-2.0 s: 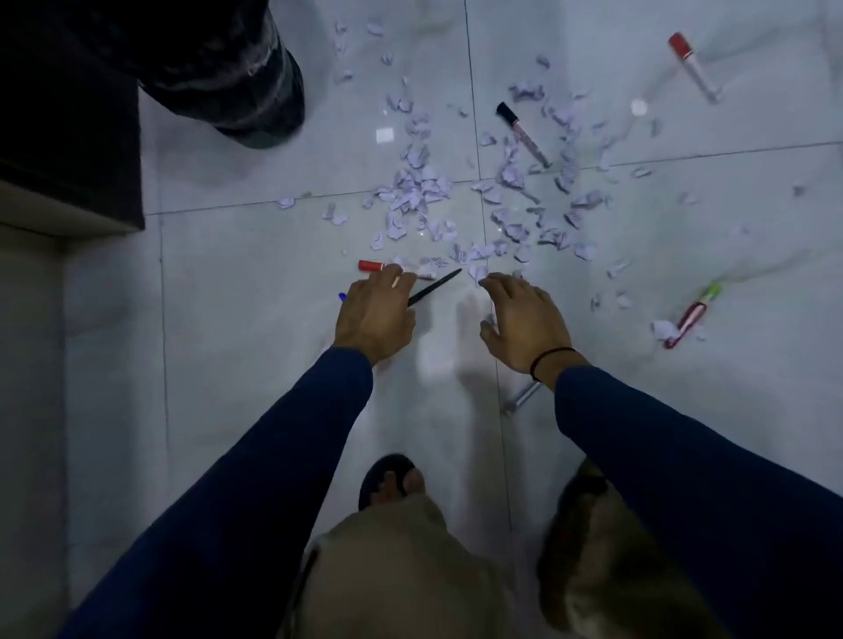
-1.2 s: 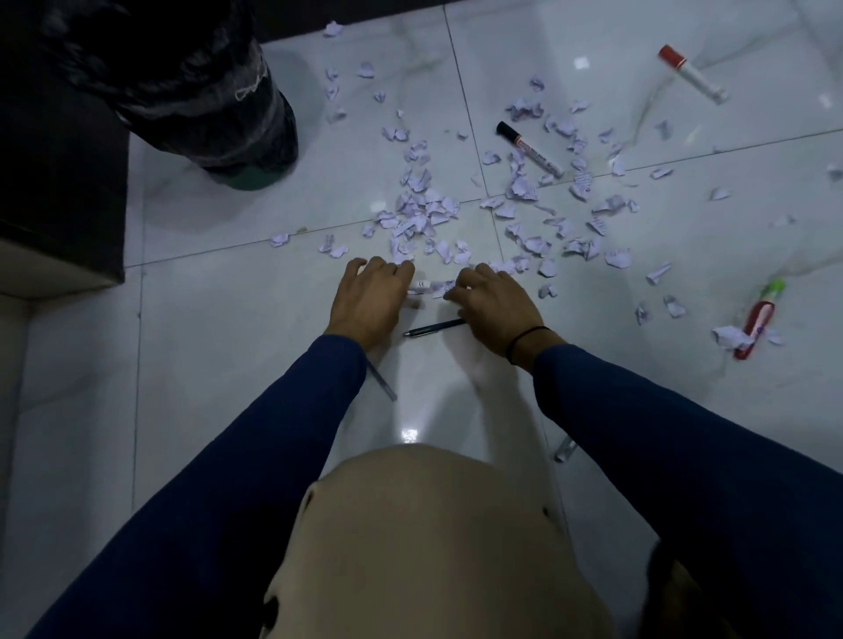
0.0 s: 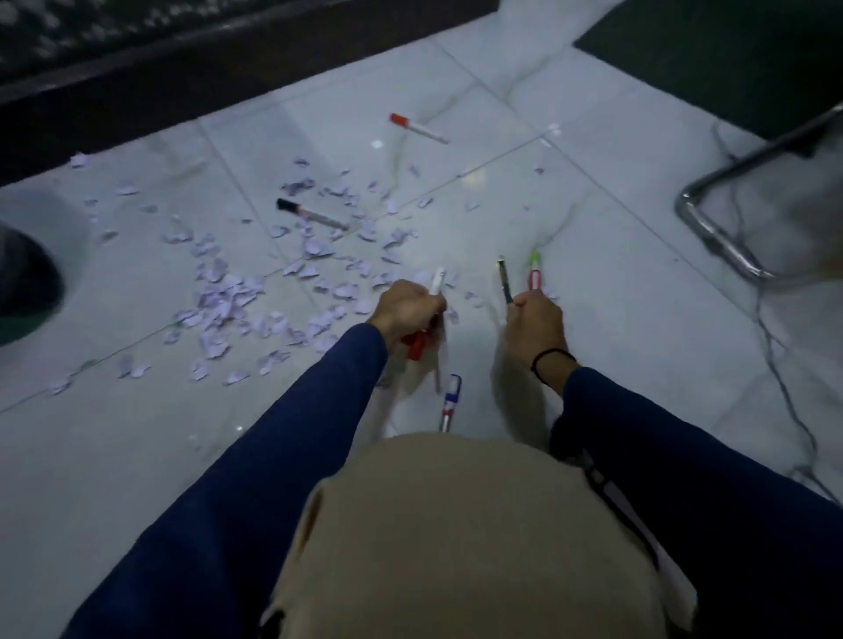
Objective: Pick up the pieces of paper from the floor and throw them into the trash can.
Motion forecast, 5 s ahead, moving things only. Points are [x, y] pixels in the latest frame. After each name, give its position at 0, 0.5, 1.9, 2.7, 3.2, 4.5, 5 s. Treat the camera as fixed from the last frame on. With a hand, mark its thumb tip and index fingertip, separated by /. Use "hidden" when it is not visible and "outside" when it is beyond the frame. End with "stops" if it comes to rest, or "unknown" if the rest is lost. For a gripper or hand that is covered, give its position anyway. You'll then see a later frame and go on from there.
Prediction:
white marker with red cap: [428, 314] [537, 376] [537, 376] [537, 376] [537, 376] hidden hidden
blue-capped ballpoint pen: [436, 358] [524, 347] hidden [516, 326] stops
black pen: [506, 283] [576, 346] [564, 318] [564, 318] [564, 318] hidden hidden
bunch of torn paper scraps: [257, 310] [257, 310] [257, 310] [257, 310] [320, 281] [298, 268] [278, 279]
left hand: [442, 307]/[437, 317] [527, 338]/[505, 340] [386, 346]/[357, 295] [313, 372]/[256, 308] [330, 313]/[308, 283] [84, 396]/[23, 385] [239, 320]/[217, 300]
right hand: [514, 307]/[513, 317] [578, 336]/[590, 341] [459, 343]/[464, 273] [424, 337]/[428, 243] [333, 330]/[349, 265] [256, 375]/[256, 291] [256, 367]/[260, 288]

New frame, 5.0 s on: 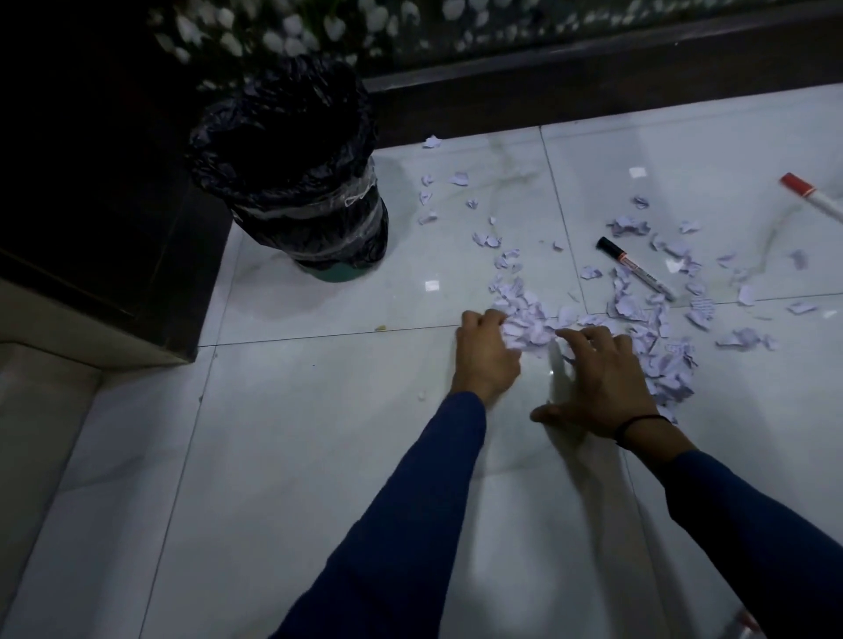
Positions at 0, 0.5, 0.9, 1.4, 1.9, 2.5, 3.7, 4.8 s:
bunch of torn paper scraps: [586, 336] [596, 350] [593, 338] [591, 345] [533, 268] [258, 93] hidden hidden
left hand: [516, 352]/[501, 321] [467, 403]/[444, 348] [540, 362]/[526, 285] [578, 359]/[581, 328] [516, 296]/[518, 269] [267, 141]/[249, 115] [311, 345]/[304, 337] [546, 297]/[546, 281]
right hand: [526, 420]/[558, 334] [592, 434]/[664, 327] [591, 406]/[664, 309] [590, 362]/[603, 343] [550, 277]/[546, 269] [290, 105]/[310, 79] [432, 309]/[428, 287] [561, 313]/[565, 295]

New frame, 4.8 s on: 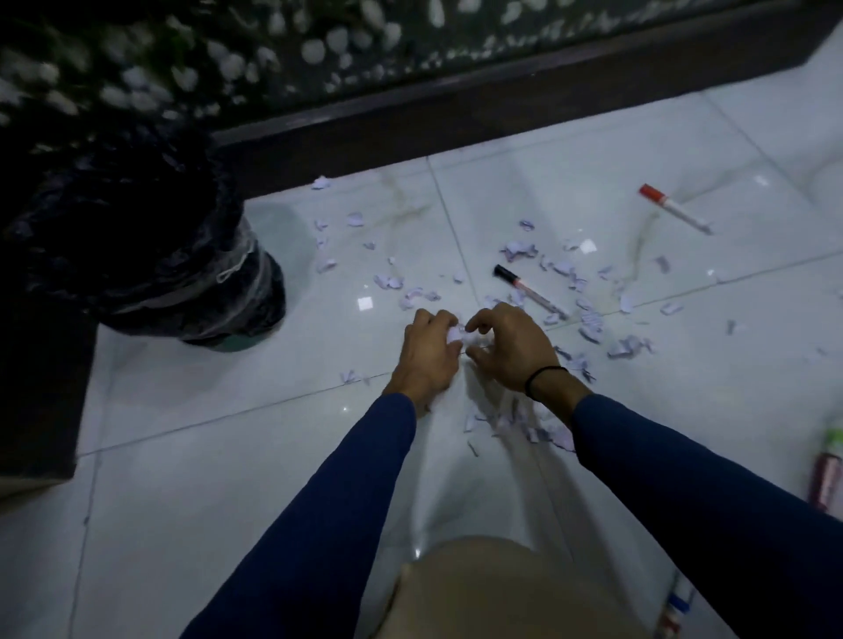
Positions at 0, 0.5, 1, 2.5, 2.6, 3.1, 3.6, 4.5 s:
bunch of torn paper scraps: [553, 362] [553, 362] [553, 362] [553, 362] [553, 362] [553, 362] [553, 362] [526, 328]
left hand: [454, 334]/[452, 316] [442, 329]/[438, 305] [372, 384]/[362, 368] [490, 348]/[478, 311] [506, 354]/[493, 320] [744, 325]/[761, 303] [710, 297]/[721, 288] [536, 377]/[536, 375]
right hand: [469, 351]/[470, 332] [561, 344]/[566, 327] [537, 467]/[567, 393] [590, 347]/[643, 324] [590, 345]/[634, 332] [787, 335]/[822, 320] [804, 296]/[829, 284] [546, 394]/[553, 369]

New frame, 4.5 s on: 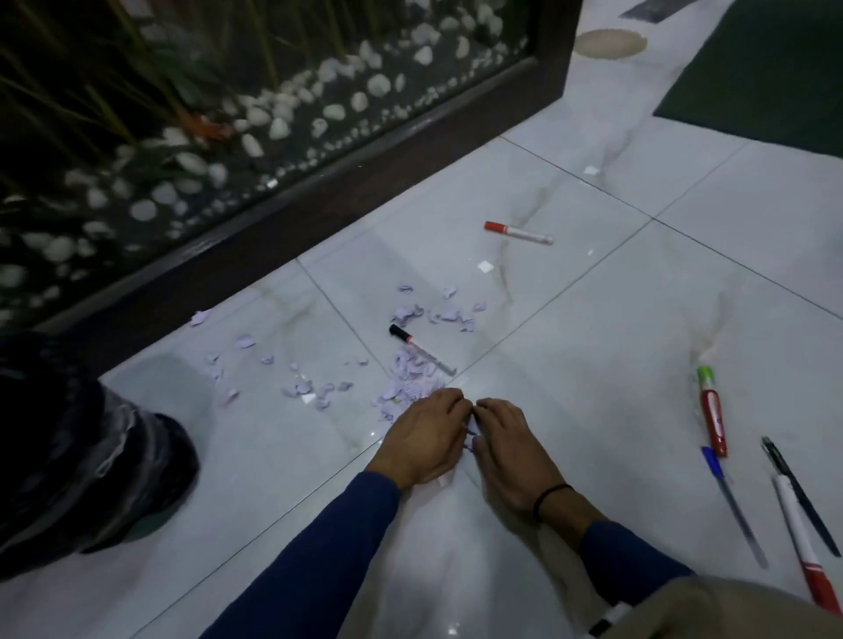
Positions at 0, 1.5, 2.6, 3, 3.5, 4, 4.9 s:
white marker with black cap: [423, 350] [423, 350] [423, 350] [423, 350] [423, 350] [423, 350] [414, 327]
bunch of torn paper scraps: [428, 393] [426, 443] outside outside hidden hidden hidden
left hand: [462, 425]/[462, 422] [423, 458]/[419, 441] outside outside outside [332, 346]/[339, 350] [422, 324]/[421, 339]
right hand: [476, 438]/[475, 410] [419, 468]/[439, 445] outside outside [104, 381]/[123, 364] [414, 339]/[419, 330] [437, 326]/[456, 323]

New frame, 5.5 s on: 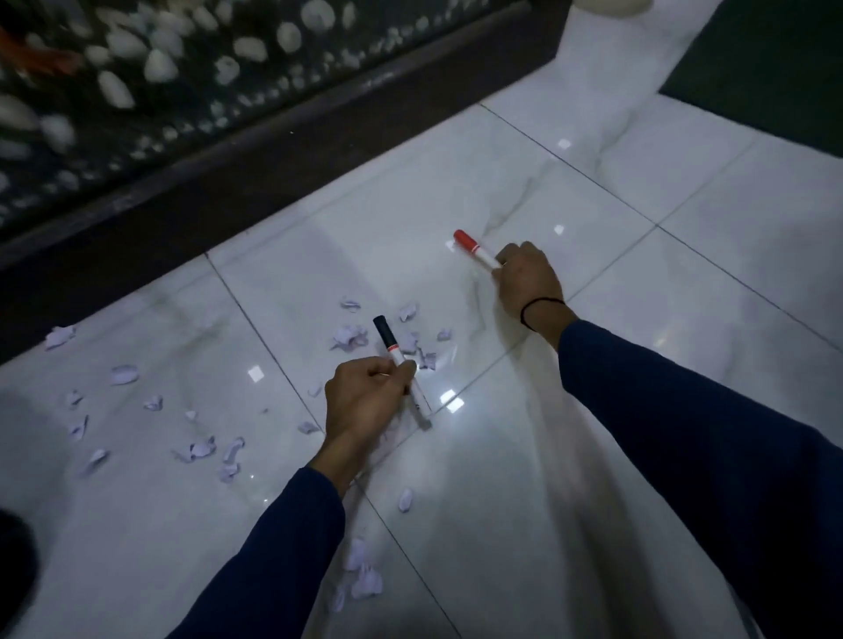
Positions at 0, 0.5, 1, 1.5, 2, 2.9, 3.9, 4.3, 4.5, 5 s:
white marker with black cap: [400, 361] [577, 437] [586, 521] [583, 507] stops
white marker with red cap: [485, 257] [615, 399] [659, 524] stops
bunch of torn paper scraps: [362, 349] [362, 349] [362, 349] [362, 349] [362, 349] [362, 349] [362, 349] [290, 447] [296, 459] [296, 459]
left hand: [408, 361]/[410, 382] [592, 442]/[566, 444] [596, 527]/[559, 520] [414, 510]/[407, 501] outside [150, 442]/[114, 425] [163, 396]/[171, 384] [232, 407]/[246, 391] [259, 345]/[272, 316] [352, 385]/[369, 361]
right hand: [503, 271]/[508, 265] [611, 428]/[623, 443] [642, 526]/[682, 525] [481, 539]/[501, 504] [443, 576]/[456, 546] [283, 521]/[322, 437] [363, 319]/[383, 304] [275, 384]/[286, 365] [377, 326]/[393, 310] [364, 403]/[367, 367]

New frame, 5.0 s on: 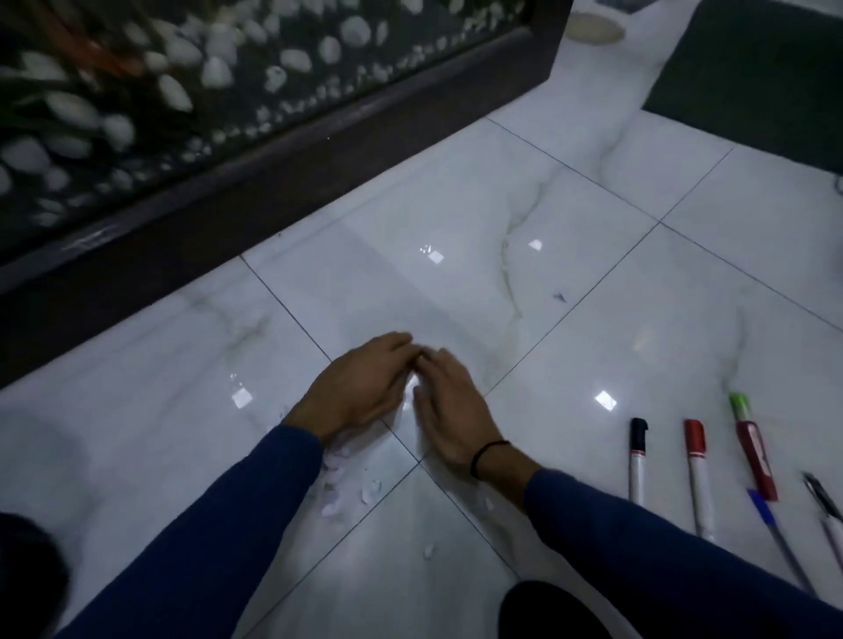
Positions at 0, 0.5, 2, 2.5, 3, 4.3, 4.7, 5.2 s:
bunch of torn paper scraps: [345, 461] [345, 461] [345, 461] [351, 490] [344, 484] [372, 472] [337, 446] outside
left hand: [409, 369]/[417, 349] [358, 370]/[366, 357] [292, 602]/[284, 420] [329, 577]/[298, 463] [321, 589]/[286, 472] [369, 522]/[342, 497] [316, 509]/[304, 501] outside
right hand: [421, 386]/[418, 354] [550, 296]/[563, 291] [365, 556]/[373, 420] [309, 439]/[305, 429] [355, 521]/[339, 438] [351, 541]/[362, 477] [320, 503]/[340, 478] outside

